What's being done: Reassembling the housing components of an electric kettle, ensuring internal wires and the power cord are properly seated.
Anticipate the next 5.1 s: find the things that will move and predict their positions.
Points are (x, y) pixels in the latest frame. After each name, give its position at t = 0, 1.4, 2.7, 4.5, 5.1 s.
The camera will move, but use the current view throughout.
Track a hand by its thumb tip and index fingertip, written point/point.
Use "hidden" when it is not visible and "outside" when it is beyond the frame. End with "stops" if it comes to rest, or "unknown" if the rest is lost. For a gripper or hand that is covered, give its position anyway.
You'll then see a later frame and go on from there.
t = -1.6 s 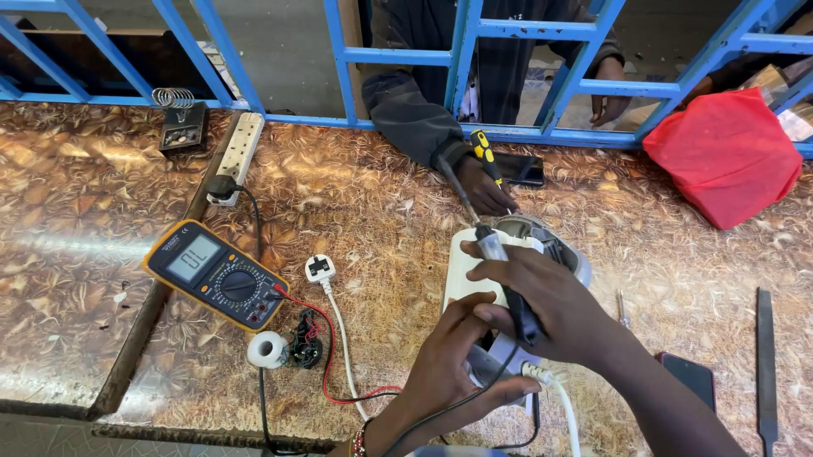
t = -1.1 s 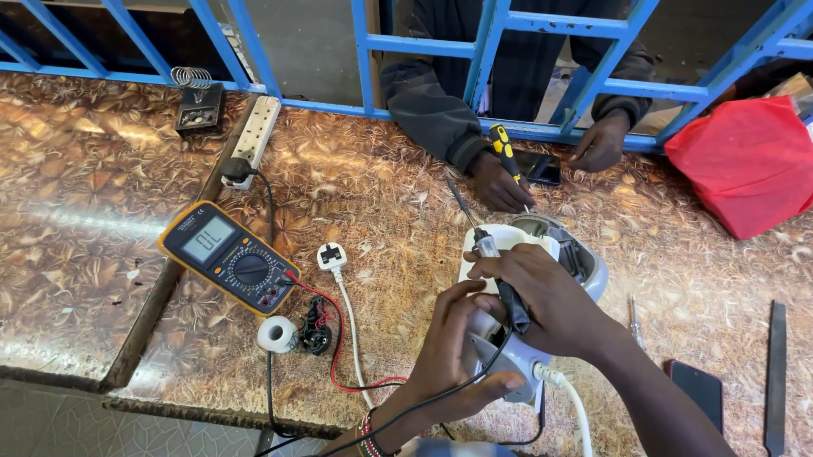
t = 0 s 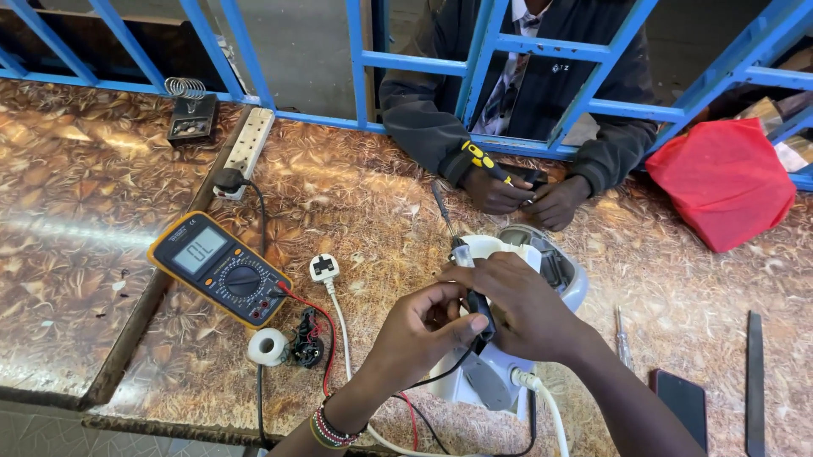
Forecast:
white and grey electric kettle: (511, 311) (508, 308) (493, 303) (525, 330) (510, 317)
soldering iron: (464, 260) (403, 304) (409, 314) (368, 297) (360, 284)
left hand: (485, 321)/(480, 309) (474, 350)/(444, 338) (476, 387)/(433, 369) (424, 324)/(413, 326) (417, 311)/(398, 315)
right hand: (476, 310)/(444, 279) (577, 338)/(552, 319) (529, 301)/(522, 283) (535, 394)/(549, 355) (561, 323)/(573, 299)

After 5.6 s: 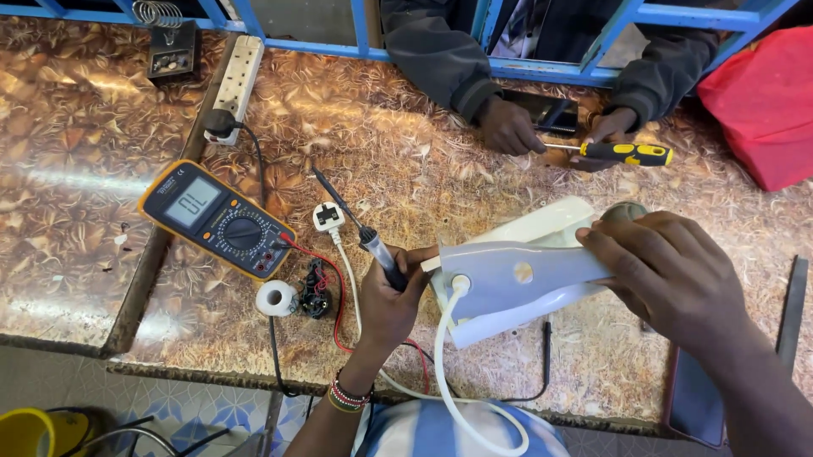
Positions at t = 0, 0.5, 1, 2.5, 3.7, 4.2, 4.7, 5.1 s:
white and grey electric kettle: (533, 269) (533, 266) (533, 272) (531, 283) (535, 282) stops
soldering iron: (370, 239) (374, 241) (376, 279) (375, 247) (376, 249) (370, 239) (377, 242) (377, 244)
left hand: (431, 267)/(410, 274) (433, 271)/(409, 275) (442, 303)/(417, 307) (450, 269)/(424, 278) (444, 264)/(421, 281) (441, 270)/(407, 275) (449, 282)/(409, 284) (448, 284)/(410, 284)
right hand: (592, 267)/(585, 232) (584, 264)/(562, 225) (578, 265)/(565, 221) (576, 274)/(578, 234) (589, 284)/(587, 238) (596, 280)/(604, 239) (611, 268)/(613, 228) (593, 292)/(586, 239)

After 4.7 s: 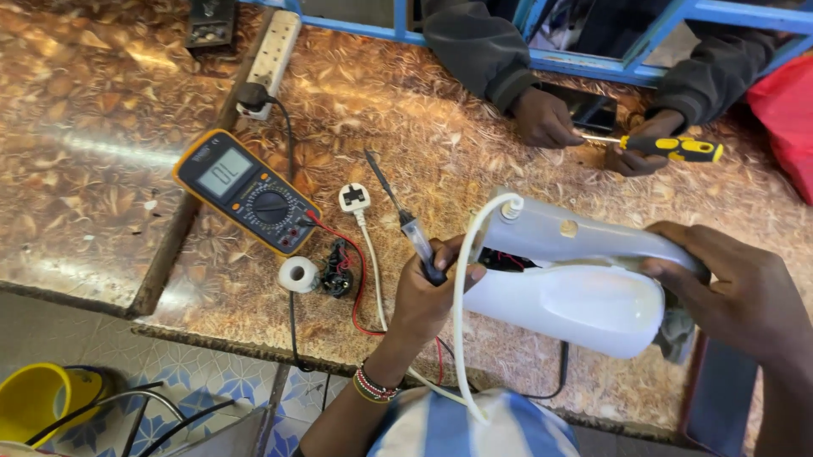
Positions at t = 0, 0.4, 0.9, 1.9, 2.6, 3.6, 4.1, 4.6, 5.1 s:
white and grey electric kettle: (574, 279) (574, 280) (556, 279) (561, 291) (559, 305) (561, 318) (571, 312) (573, 300) (570, 297)
soldering iron: (409, 225) (409, 227) (397, 236) (409, 236) (405, 248) (401, 264) (409, 265) (398, 271) (411, 258)
left hand: (480, 270)/(438, 270) (479, 272)/(439, 270) (469, 258)/(443, 270) (477, 262)/(469, 269) (471, 274)/(463, 283) (463, 277)/(443, 307) (473, 283)/(448, 308) (466, 284)/(447, 308) (472, 271)/(453, 296)
right hand: (650, 270)/(655, 229) (631, 292)/(628, 237) (604, 281)/(606, 238) (589, 285)/(599, 242) (617, 365)/(620, 277) (633, 360)/(651, 312) (647, 351)/(654, 294) (652, 330)/(645, 283) (633, 314)/(634, 273)

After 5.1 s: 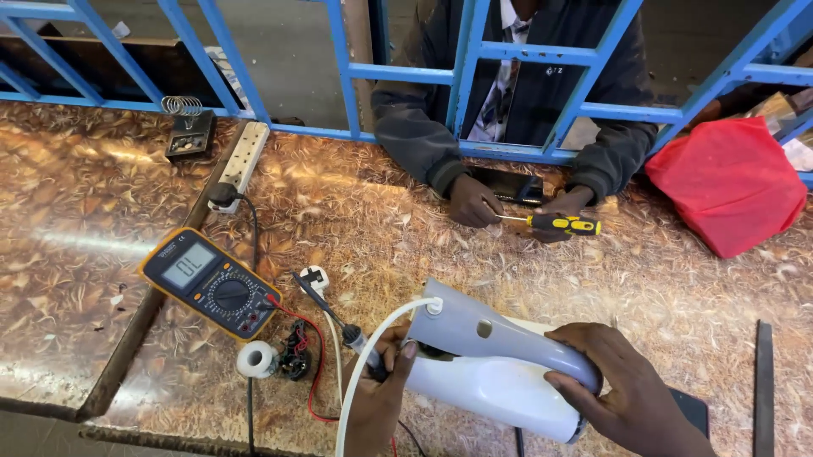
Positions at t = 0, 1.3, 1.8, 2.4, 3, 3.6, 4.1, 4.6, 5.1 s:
white and grey electric kettle: (498, 364) (485, 347) (485, 341) (486, 345) (481, 345) (486, 352) (488, 353) stops
soldering iron: (353, 338) (363, 388) (442, 414) (466, 383) (581, 396) (583, 352) (586, 348) (592, 325) (610, 334)
left hand: (410, 346)/(394, 372) (380, 418)/(403, 421) outside/(447, 450) (463, 421)/(475, 392) (468, 431)/(477, 400) (426, 372)/(407, 365) (431, 347)/(418, 287) (413, 341)/(409, 292) (413, 329)/(417, 278)
right hand: (554, 376)/(552, 337) (507, 353)/(513, 308) (503, 338)/(511, 301) (485, 436)/(469, 409) (556, 407)/(563, 377) (548, 371)/(553, 360) (574, 371)/(555, 367) (582, 353)/(567, 336) (556, 372)/(583, 345)

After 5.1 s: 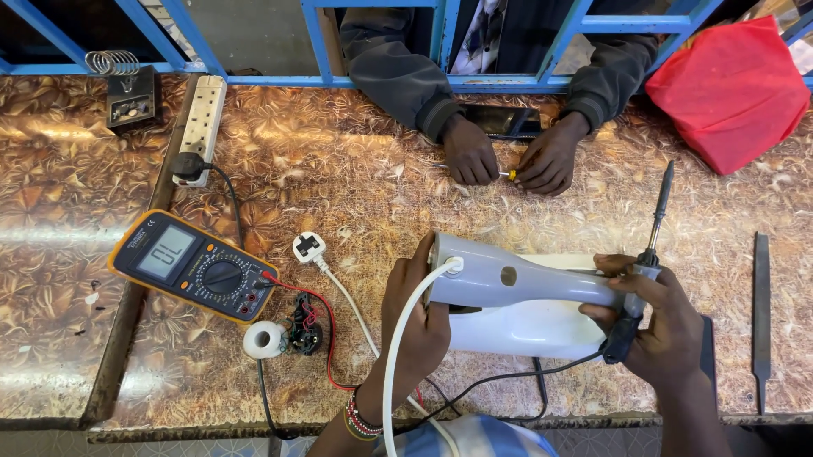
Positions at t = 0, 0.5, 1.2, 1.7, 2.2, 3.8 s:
soldering iron: (645, 267) (700, 304) (702, 292) (676, 267) (654, 237) (661, 274)
left hand: (435, 287)/(430, 232) (443, 280)/(434, 236) (444, 295)/(435, 240) (444, 311)/(435, 239) (453, 289)/(437, 239) (433, 272)/(433, 245)
right hand: (588, 311)/(617, 281) (633, 344)/(652, 320) (631, 327)/(654, 320) (613, 299)/(626, 299) (613, 287)/(621, 256) (597, 312)/(627, 300)

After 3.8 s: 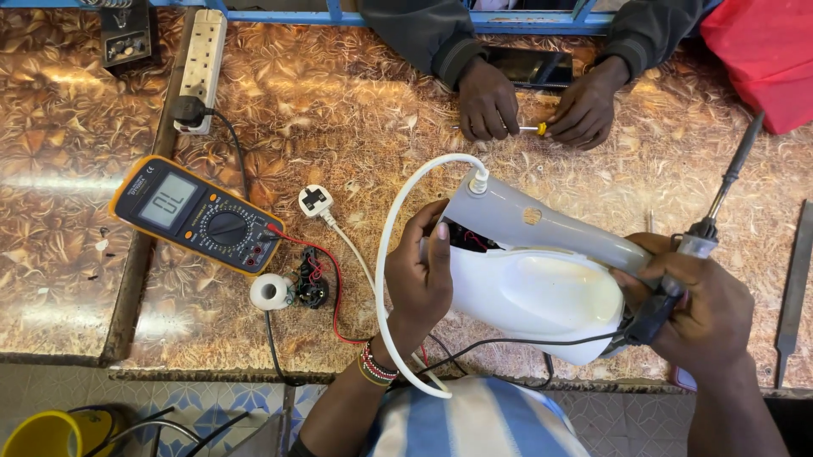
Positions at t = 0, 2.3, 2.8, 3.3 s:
soldering iron: (697, 241) (176, 401) outside (427, 395)
left hand: (443, 230)/(445, 201) outside/(166, 382) outside (400, 441)/(399, 381)

